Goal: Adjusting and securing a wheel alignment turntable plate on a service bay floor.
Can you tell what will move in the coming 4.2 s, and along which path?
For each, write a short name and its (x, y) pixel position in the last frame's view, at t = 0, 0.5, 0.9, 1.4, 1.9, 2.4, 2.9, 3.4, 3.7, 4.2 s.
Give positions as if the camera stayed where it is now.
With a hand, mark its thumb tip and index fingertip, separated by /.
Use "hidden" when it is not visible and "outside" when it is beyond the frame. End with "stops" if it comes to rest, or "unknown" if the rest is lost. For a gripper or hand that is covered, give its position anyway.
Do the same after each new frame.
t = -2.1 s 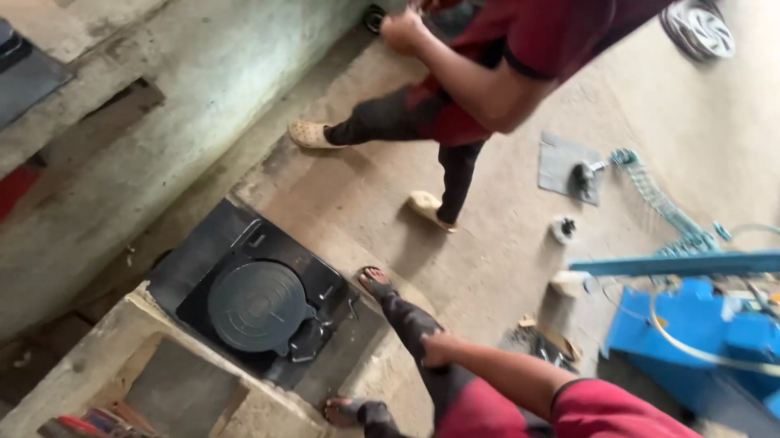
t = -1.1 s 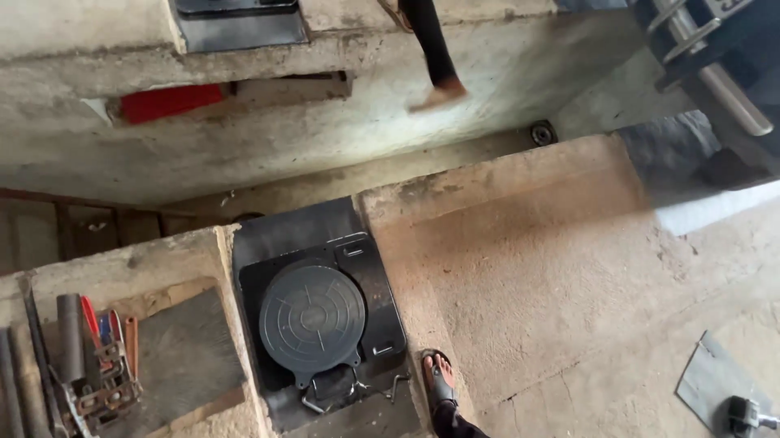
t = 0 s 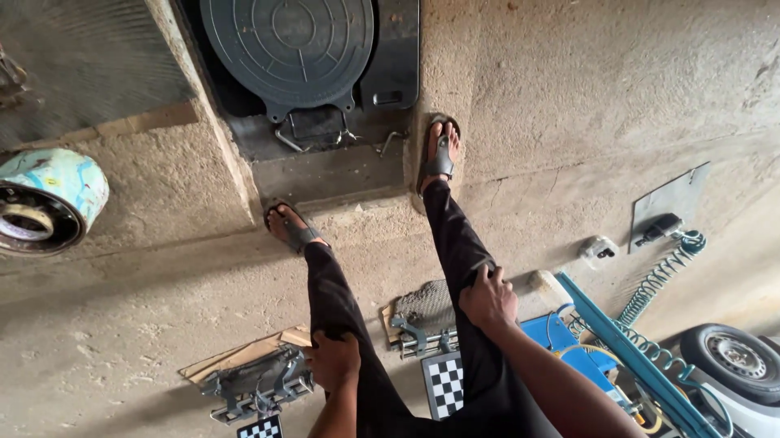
bent metal locking pin: (390, 141) (390, 141) (390, 141) (390, 141) (387, 136) (363, 132) (343, 117) (347, 117) (346, 117) hidden
left hand: (344, 334)/(318, 334) (345, 337)/(320, 341) (355, 347)/(329, 350) (306, 193)/(292, 191) (299, 151)/(289, 152) (295, 130)/(301, 128) (299, 139)/(303, 142) stops
right hand: (468, 290)/(486, 270) (469, 288)/(488, 268) (471, 285)/(488, 266) (419, 204)/(421, 204) (407, 148)/(411, 155) (394, 151)/(396, 153) (375, 133)/(381, 138) (373, 134)/(379, 123) (381, 133)/(384, 112) (379, 130)/(383, 107)

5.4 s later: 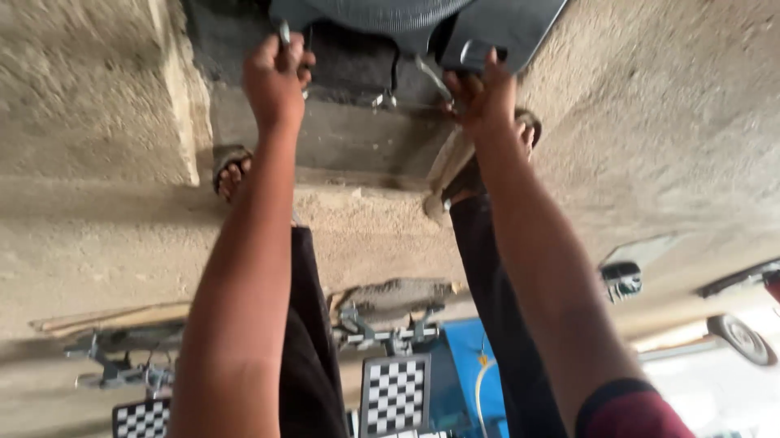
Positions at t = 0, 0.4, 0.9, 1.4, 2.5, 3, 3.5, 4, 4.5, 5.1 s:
curved black spacer plate with slots: (506, 30) (498, 25) (507, 33) (503, 34) (511, 39) (499, 45) (486, 33) outside (508, 20) (508, 20)
bent metal locking pin: (284, 35) (274, 28) (279, 34) (280, 38) (273, 23) (282, 43) (283, 25) (280, 33) (272, 21) (268, 28)
bent metal locking pin: (433, 78) (433, 78) (433, 78) (433, 78) (433, 78) (433, 78) (433, 78) (433, 78) (433, 78) (386, 37)
left hand: (296, 46)/(303, 45) (290, 42)/(297, 44) (288, 40)/(293, 38) (285, 44)/(293, 48) (287, 33)/(291, 32) (294, 45)/(298, 46) (295, 36)/(301, 36) (292, 31)/(298, 40) (287, 31)/(297, 41) (283, 30)/(293, 44)
right hand: (491, 61)/(475, 65) (468, 51)/(454, 66) (477, 55)/(462, 65) (534, 54)/(490, 39) (487, 89)/(474, 93) (516, 68)/(529, 66) (450, 97)/(506, 48) (431, 80)/outside (425, 62)/(445, 50) (415, 72)/(418, 75)

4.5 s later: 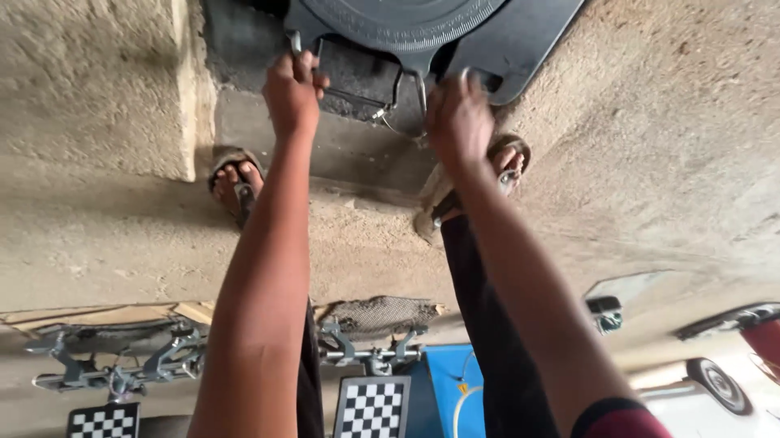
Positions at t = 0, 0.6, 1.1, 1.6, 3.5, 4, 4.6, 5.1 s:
round grey turntable disc: (396, 18) (396, 18) (396, 18) (396, 18) outside outside outside outside
bent metal locking pin: (296, 45) (295, 54) hidden hidden (337, 177) (405, 173) (367, 189) (352, 181)
bent metal locking pin: (422, 92) (415, 76) (403, 83) (393, 79) hidden hidden hidden hidden
left hand: (307, 52)/(314, 62) (303, 52)/(311, 65) (303, 60)/(303, 65) (311, 60)/(313, 69) (358, 180)/(350, 179) (406, 200)/(404, 187) (356, 215)/(361, 203) (369, 213)/(370, 209)
right hand: (433, 90)/(453, 81) (424, 99)/(426, 102) (425, 104)/(427, 105) (414, 95)/(416, 104) (370, 64)/(339, 27) (344, 79)/(301, 6) (350, 54)/(376, 1) outside

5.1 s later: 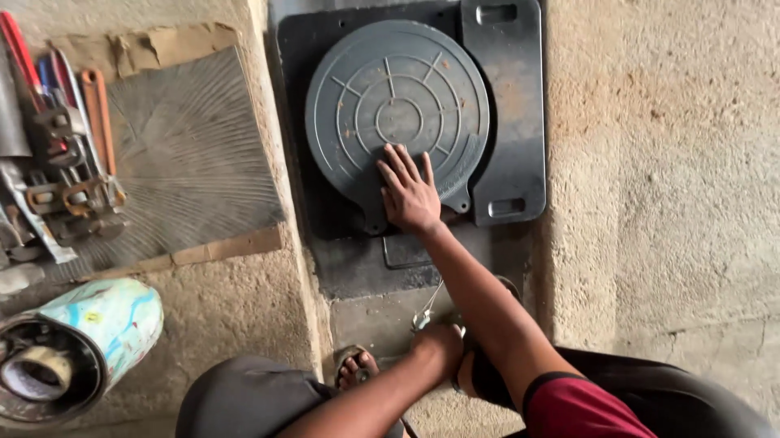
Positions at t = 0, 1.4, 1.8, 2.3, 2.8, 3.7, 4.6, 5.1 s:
round grey turntable disc: (397, 119) (396, 124) (400, 124) (404, 129) (413, 122) (424, 104) (418, 120) (418, 120)
curved black spacer plate with slots: (516, 107) (516, 107) (516, 107) (516, 107) (516, 107) (516, 107) (542, 118) (649, 162)
bent metal locking pin: (423, 322) hidden hidden hidden hidden (442, 281) hidden hidden
left hand: (447, 345)/(448, 342) (424, 301)/(424, 299) (417, 284)/(419, 286) (417, 286)/(421, 287) (427, 291)/(429, 294) (424, 297)/(427, 294) (429, 311)/(432, 316) (441, 315)/(438, 317)
right hand: (387, 189)/(384, 159) (427, 210)/(453, 181) (439, 229)/(467, 176) (445, 226)/(476, 175) (452, 212)/(479, 185) (477, 103)/(502, 88) (506, 160)/(564, 117) (620, 187)/(634, 172)

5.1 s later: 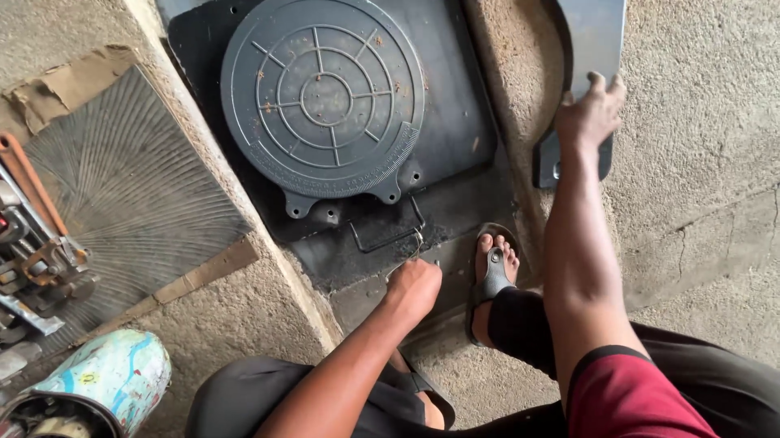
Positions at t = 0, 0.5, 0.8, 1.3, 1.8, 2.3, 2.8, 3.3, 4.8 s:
round grey turntable disc: (325, 99) (352, 101) (320, 96) (289, 99) (287, 111) (271, 121) (254, 96) (276, 89) (290, 90)
curved black spacer plate with slots: (592, 61) (509, 62) stops
bent metal locking pin: hidden (431, 280) hidden hidden hidden hidden (301, 231) (300, 232) (302, 243)
bent metal locking pin: hidden hidden hidden hidden hidden hidden (345, 248) (329, 246) (329, 258)
left hand: (426, 280)/(425, 282) (417, 291)/(420, 286) (416, 284)/(421, 274) (406, 284)/(407, 280) (403, 285)/(402, 281) (373, 257)/(371, 254) (309, 225)/(311, 229) (260, 223)/(298, 220) (272, 226)/(303, 242)
right hand: (575, 95)/(586, 74) (398, 107)/(436, 79) (270, 181)/(266, 146) (213, 176)/(184, 132) (228, 182)/(200, 149) (200, 180)/(171, 149) (220, 208)/(203, 182) (263, 225)/(255, 208) (197, 132)/(171, 99)

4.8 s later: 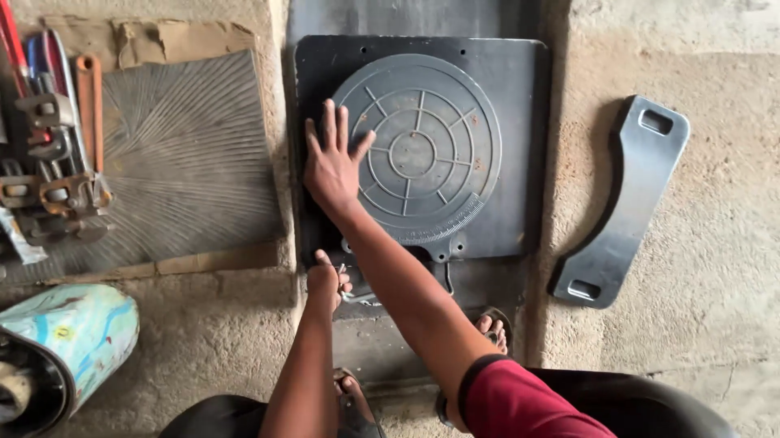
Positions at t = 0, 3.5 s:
left hand: (321, 248)/(342, 273) (326, 244)/(324, 261)

